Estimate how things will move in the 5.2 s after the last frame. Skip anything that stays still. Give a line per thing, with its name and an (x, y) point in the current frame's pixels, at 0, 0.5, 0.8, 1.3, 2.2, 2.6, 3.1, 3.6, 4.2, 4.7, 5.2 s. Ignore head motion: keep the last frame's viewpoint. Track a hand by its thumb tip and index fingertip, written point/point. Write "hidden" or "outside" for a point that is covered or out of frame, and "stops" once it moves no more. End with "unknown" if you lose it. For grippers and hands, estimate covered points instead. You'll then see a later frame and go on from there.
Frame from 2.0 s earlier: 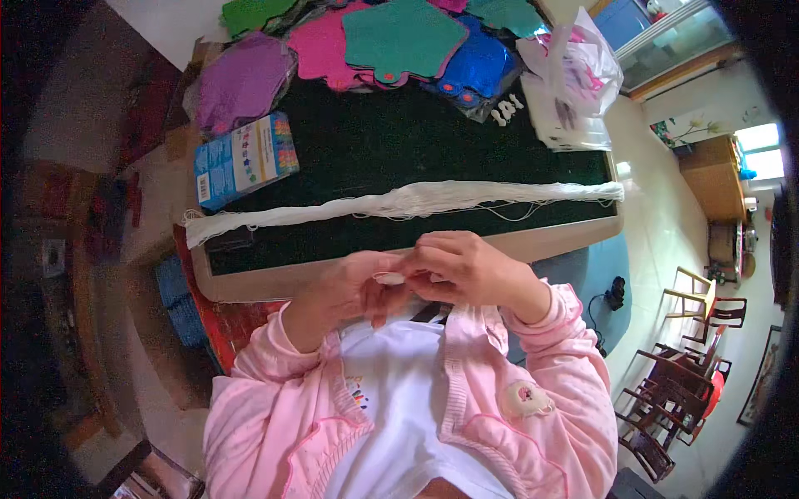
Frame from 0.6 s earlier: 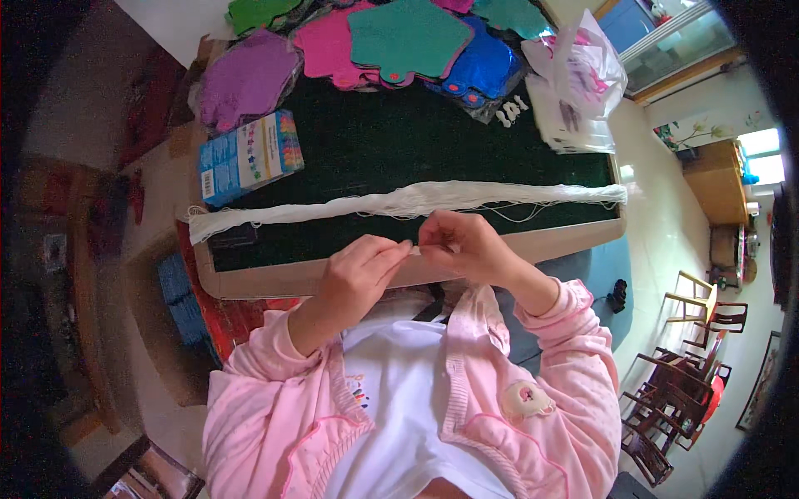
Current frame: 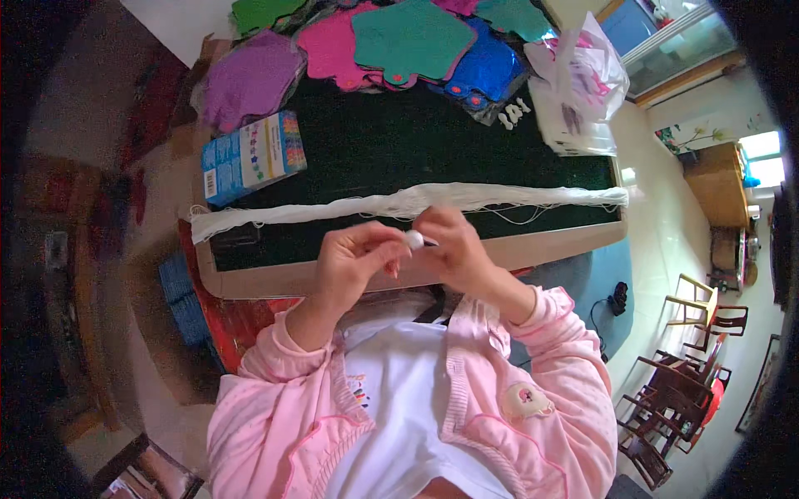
small white string coil: (413, 240) (413, 246) (399, 229) (383, 232) (378, 254) (397, 246) (400, 245) (410, 210) (523, 103) stops
left hand: (403, 248)/(407, 246) (402, 245)/(407, 245) (387, 235)/(391, 229) (368, 242)/(373, 236) (373, 258)/(371, 253) (387, 254)/(385, 247) (389, 260)/(389, 251) (396, 236)/(399, 229) (395, 229)/(399, 219) (385, 218)/(390, 209) (419, 222)/(425, 213)
right hand: (417, 255)/(413, 245) (424, 226)/(409, 217) (400, 235)/(393, 226) (391, 271)/(382, 263) (389, 264)/(383, 257) (402, 271)/(404, 265) (399, 254)/(399, 247) (412, 218)/(410, 217) (512, 113)/(516, 111) (522, 142)/(521, 135) (504, 213)/(507, 204)

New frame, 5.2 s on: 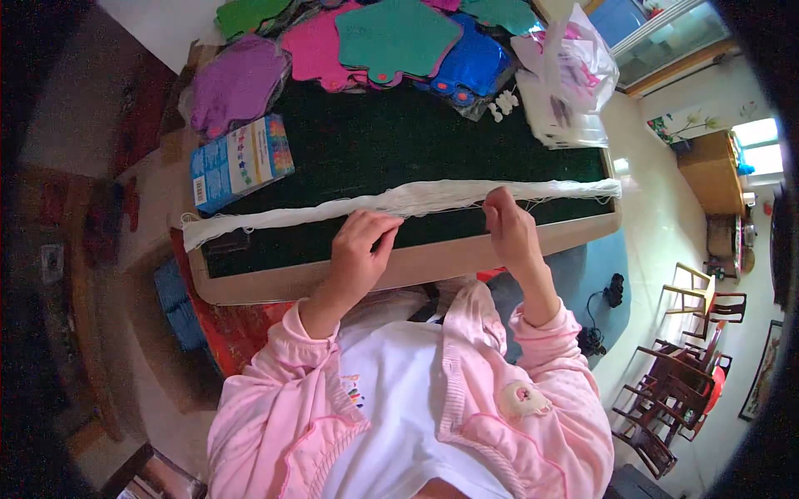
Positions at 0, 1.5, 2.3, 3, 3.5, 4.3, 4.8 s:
small white string coil: hidden (478, 220) (433, 223) (373, 227) (359, 211) (338, 234) (374, 230)
left hand: (392, 229)/(398, 220) (469, 223)/(466, 220) (495, 275)/(539, 243) (313, 178)/(301, 140) (334, 205)/(342, 187) (325, 215)/(345, 222) (369, 248)/(389, 266)
right hand: (487, 216)/(491, 206) (515, 228)/(525, 193) (396, 242)/(389, 239) (419, 256)/(415, 251) (352, 237)/(340, 178) (368, 252)/(366, 246) (383, 213)/(379, 210)

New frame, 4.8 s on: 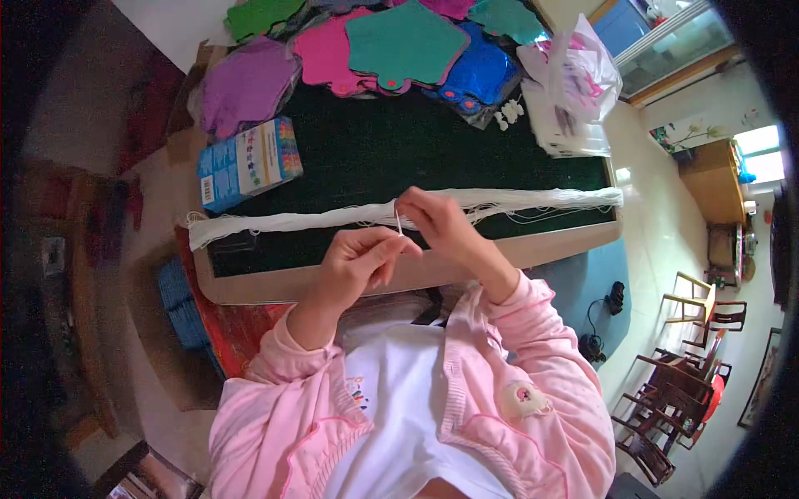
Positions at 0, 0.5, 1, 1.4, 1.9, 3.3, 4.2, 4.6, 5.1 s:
small white string coil: (399, 225) (269, 322) (418, 226) (355, 225) hidden (390, 235) (390, 252) (392, 237) (423, 300)
left hand: (398, 237)/(414, 254) (234, 383)/(254, 393) (404, 191)/(419, 194) (339, 215)/(360, 229) (355, 223)/(374, 229) (360, 224)/(391, 257) (383, 253)/(395, 271) (383, 241)/(395, 256) (410, 322)/(401, 327)
right hand: (405, 211)/(402, 208) (383, 230)/(382, 217) (437, 258)/(434, 249) (378, 256)/(370, 246) (380, 245)/(376, 234) (407, 200)/(382, 186) (395, 240)/(388, 231) (401, 230)/(396, 226) (408, 203)/(412, 217)

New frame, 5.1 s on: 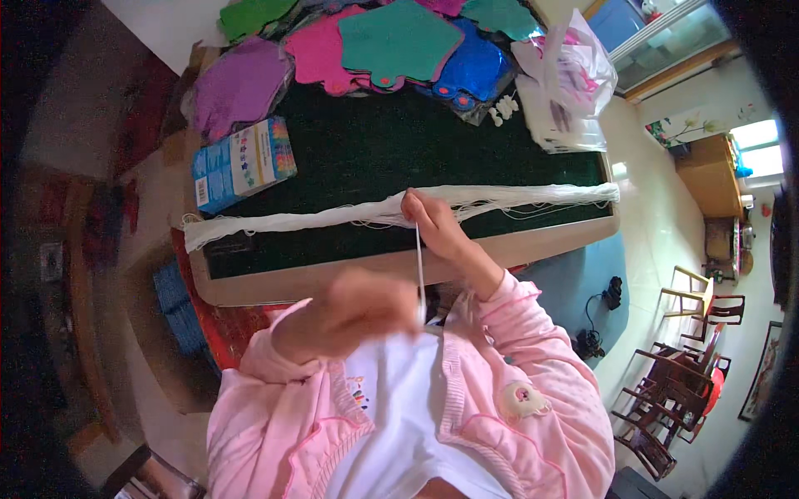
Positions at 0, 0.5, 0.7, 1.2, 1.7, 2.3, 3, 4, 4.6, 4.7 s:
small white string coil: (422, 299) (374, 189) (405, 253) (380, 259) (363, 194) (381, 194) (386, 200) (389, 228) (408, 232) (412, 230)
left hand: (409, 324)/(399, 329) (372, 194)/(390, 175) (390, 260)/(409, 244) (366, 268)/(380, 268) (375, 228)/(384, 219) (397, 229)/(396, 207) (401, 269)/(409, 232) (386, 241)/(387, 234) (401, 228)/(411, 241) (407, 226)/(415, 235)
right hand: (406, 199)/(410, 213) (401, 259)/(386, 262) (411, 232)/(405, 230) (385, 251)/(380, 234) (392, 244)/(389, 236) (414, 245)/(409, 234) (431, 236)/(426, 229) (407, 243)/(402, 233) (418, 249)/(419, 235) (422, 247)/(423, 235)

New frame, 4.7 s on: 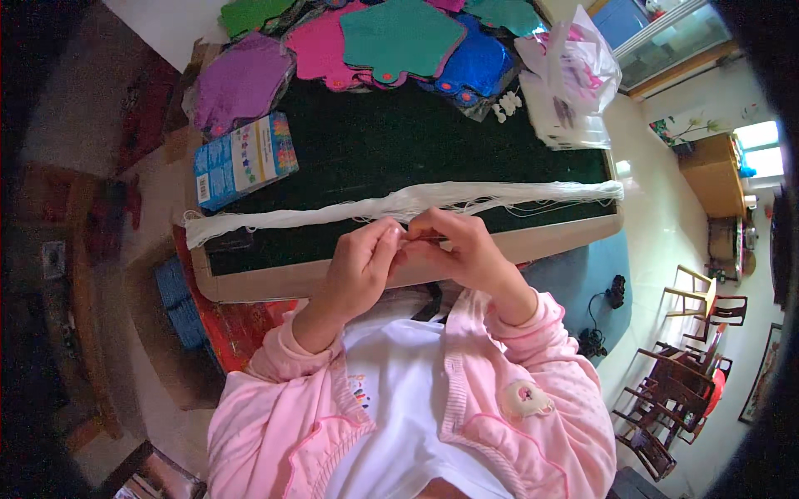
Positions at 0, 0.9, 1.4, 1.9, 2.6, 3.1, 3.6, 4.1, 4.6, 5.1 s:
small white string coil: (402, 232) (389, 246) (405, 242) (405, 222) (424, 249) (396, 216) (411, 234) (402, 236) (409, 216) (420, 199)
left hand: (396, 228)/(406, 237) (376, 220)/(378, 224) (398, 231)/(400, 246) (401, 225)/(398, 220) (419, 243)/(420, 249) (381, 220)/(384, 222) (402, 238)/(403, 240) (395, 248)/(389, 244) (401, 237)/(400, 234) (412, 224)/(422, 206)
right hand: (413, 250)/(414, 238) (395, 256)/(393, 240) (422, 248)/(416, 236) (449, 229)/(442, 223) (447, 237)/(428, 212) (413, 257)/(407, 243) (426, 237)/(415, 223) (413, 260)/(411, 250) (412, 232)/(406, 229) (432, 207)/(425, 199)

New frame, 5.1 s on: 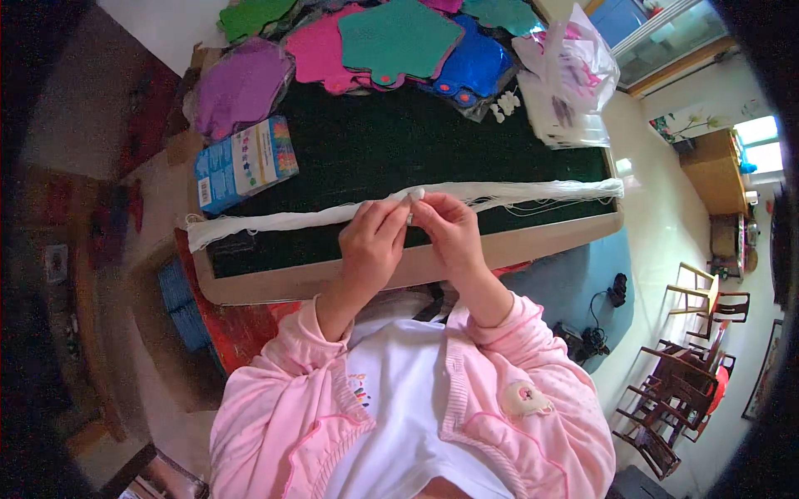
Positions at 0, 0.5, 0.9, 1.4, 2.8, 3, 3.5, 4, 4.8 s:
small white string coil: (415, 198) (515, 119) stops
white string strand: hidden hidden hidden hidden (541, 206) (538, 207) (476, 231) (121, 193) (99, 180)
left hand: (402, 219)/(409, 202) (378, 223)/(387, 207) (388, 207)/(398, 191) (419, 204)/(427, 189) (423, 225)/(427, 200) (526, 247)/(530, 225) (478, 203)/(478, 215) (33, 200)/(40, 190) (95, 182)/(100, 185)
right hand: (420, 202)/(414, 195) (517, 115)/(521, 113) (520, 114)/(522, 111) (481, 190)/(476, 182) (547, 211)/(546, 205) (546, 210)/(545, 208) (461, 244)/(467, 169) (243, 211)/(251, 207) (188, 184)/(181, 132)

